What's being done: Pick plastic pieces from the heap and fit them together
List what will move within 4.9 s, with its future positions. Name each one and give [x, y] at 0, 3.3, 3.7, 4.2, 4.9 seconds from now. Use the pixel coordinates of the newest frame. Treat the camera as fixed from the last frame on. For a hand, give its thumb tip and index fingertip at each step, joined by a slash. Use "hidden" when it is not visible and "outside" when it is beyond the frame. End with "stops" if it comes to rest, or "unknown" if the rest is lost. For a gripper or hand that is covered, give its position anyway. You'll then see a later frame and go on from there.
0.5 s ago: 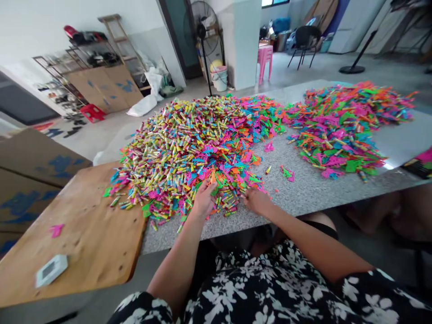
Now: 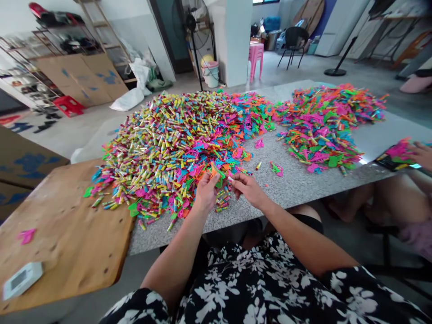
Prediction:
orange plastic toy piece: hidden hidden [206, 182] [224, 182] [226, 183]
small yellow foil-wrapped tube: [259, 166] [259, 166] [257, 166] [236, 174] [239, 182]
left hand: [220, 174]/[216, 175] [216, 178]/[212, 181] [214, 182]/[208, 184] [232, 185]/[229, 186] [236, 188]/[232, 189]
right hand: [230, 182]/[230, 183] [252, 177]/[251, 177] [261, 168]/[259, 166] [238, 177]/[234, 176] [239, 182]/[239, 182]

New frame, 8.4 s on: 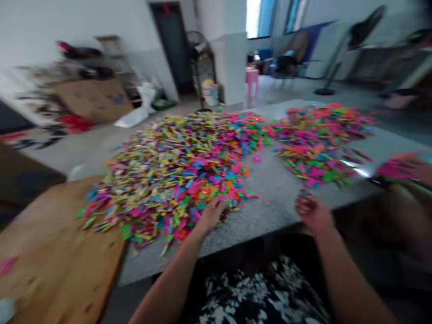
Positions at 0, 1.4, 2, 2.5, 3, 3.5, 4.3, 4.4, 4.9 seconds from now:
left hand: [232, 200]/[229, 207] [253, 211]/[247, 217] [251, 212]/[250, 212] [233, 176]/[231, 166] [234, 189]/[237, 186] [226, 192]/[229, 188] [234, 221]/[234, 217] [232, 213]/[231, 211] [270, 194]/[268, 186]

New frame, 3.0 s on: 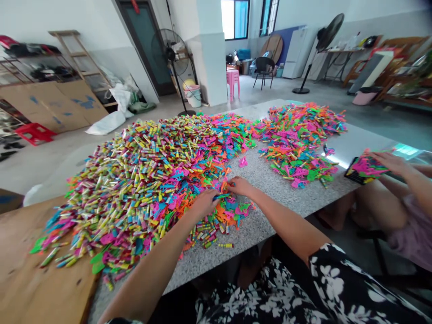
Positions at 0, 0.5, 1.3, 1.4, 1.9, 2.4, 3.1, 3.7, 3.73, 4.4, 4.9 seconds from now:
left hand: [217, 199]/[221, 196] [208, 205]/[211, 200] [219, 235]/[219, 230] [217, 226]/[216, 223] [254, 199]/[251, 192] unknown
right hand: [228, 187]/[229, 184] [220, 273]/[210, 255] [230, 226]/[229, 219] [233, 222]/[231, 216] [242, 227]/[242, 222] [252, 218]/[253, 213] [245, 207]/[244, 207] [245, 209]/[245, 210] [246, 206]/[248, 209] [242, 201]/[240, 196] [219, 223]/[221, 216]

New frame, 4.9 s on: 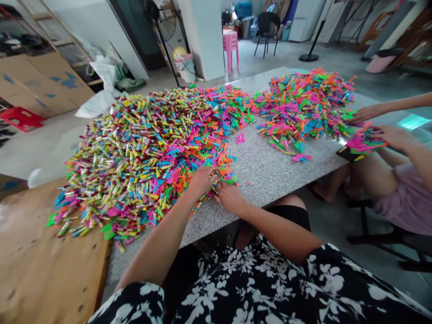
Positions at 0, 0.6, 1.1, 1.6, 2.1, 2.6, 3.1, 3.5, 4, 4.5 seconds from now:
orange plastic toy piece: hidden hidden [209, 169] [213, 169] [217, 170] [224, 173] hidden hidden hidden hidden
small green foil-wrapped tube: hidden hidden [222, 173] [228, 176] [230, 177] [236, 175] hidden hidden hidden hidden
green plastic toy piece: hidden hidden hidden hidden hidden hidden hidden [201, 166] [204, 189] [211, 194]
small yellow foil-wrapped tube: hidden hidden hidden hidden hidden hidden hidden hidden [218, 174] [216, 189]
left hand: [216, 176]/[218, 170] [219, 170]/[218, 169] [214, 168]/[210, 169] [219, 170]/[217, 168] [223, 173]/[222, 170] [232, 176]/[231, 172] [229, 179]/[228, 172] [207, 169]/[204, 168] [207, 191]/[207, 195] [215, 198]/[213, 200]
right hand: [215, 195]/[218, 189] [227, 172]/[226, 174] [226, 176]/[224, 175] [231, 177]/[229, 177] [235, 178]/[231, 178] [238, 174]/[237, 175] [237, 174]/[235, 174] [218, 197]/[219, 193] [217, 180]/[219, 182] [218, 192]/[216, 189]

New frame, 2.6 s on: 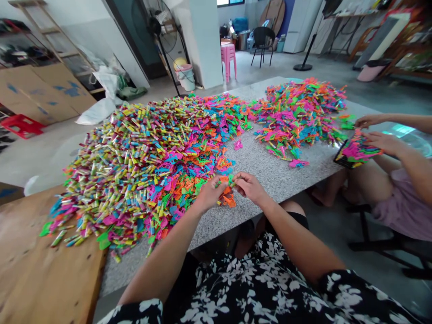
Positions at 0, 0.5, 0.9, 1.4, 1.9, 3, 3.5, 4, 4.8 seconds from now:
green plastic toy piece: hidden hidden [199, 173] [202, 197] [209, 201] hidden hidden hidden hidden
small yellow foil-wrapped tube: hidden hidden hidden [216, 181] [214, 196] hidden hidden hidden hidden
orange plastic toy piece: hidden hidden hidden hidden hidden hidden [189, 186] [200, 181] [213, 191]
left hand: [229, 183]/[228, 179] [227, 186]/[226, 178] [205, 176]/[202, 175] [205, 199]/[204, 202] [213, 205]/[211, 207] [231, 205]/[227, 196] [185, 177]/[185, 185] [204, 184]/[202, 181] [214, 191]/[210, 198]
right hand: [235, 181]/[235, 182] [235, 181]/[233, 181] [216, 204]/[217, 200] [215, 187]/[217, 189] [216, 199]/[214, 196] [230, 178]/[226, 178] [215, 176]/[218, 174] [212, 182]/[212, 181] [216, 184]/[213, 184]

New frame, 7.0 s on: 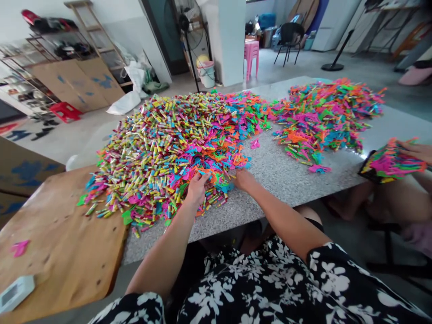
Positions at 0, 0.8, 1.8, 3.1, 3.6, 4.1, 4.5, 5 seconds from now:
small yellow foil-wrapped tube: hidden [230, 172] [253, 169] hidden hidden hidden hidden hidden
blue plastic toy piece: hidden hidden hidden [220, 175] [195, 172] [211, 167] [216, 169] [262, 142]
left hand: [212, 173]/[208, 175] [225, 173]/[222, 173] [236, 172]/[234, 171] [225, 176]/[222, 177] [203, 172]/[202, 174] [216, 171]/[215, 175] [222, 175]/[220, 182] [225, 173]/[224, 170]

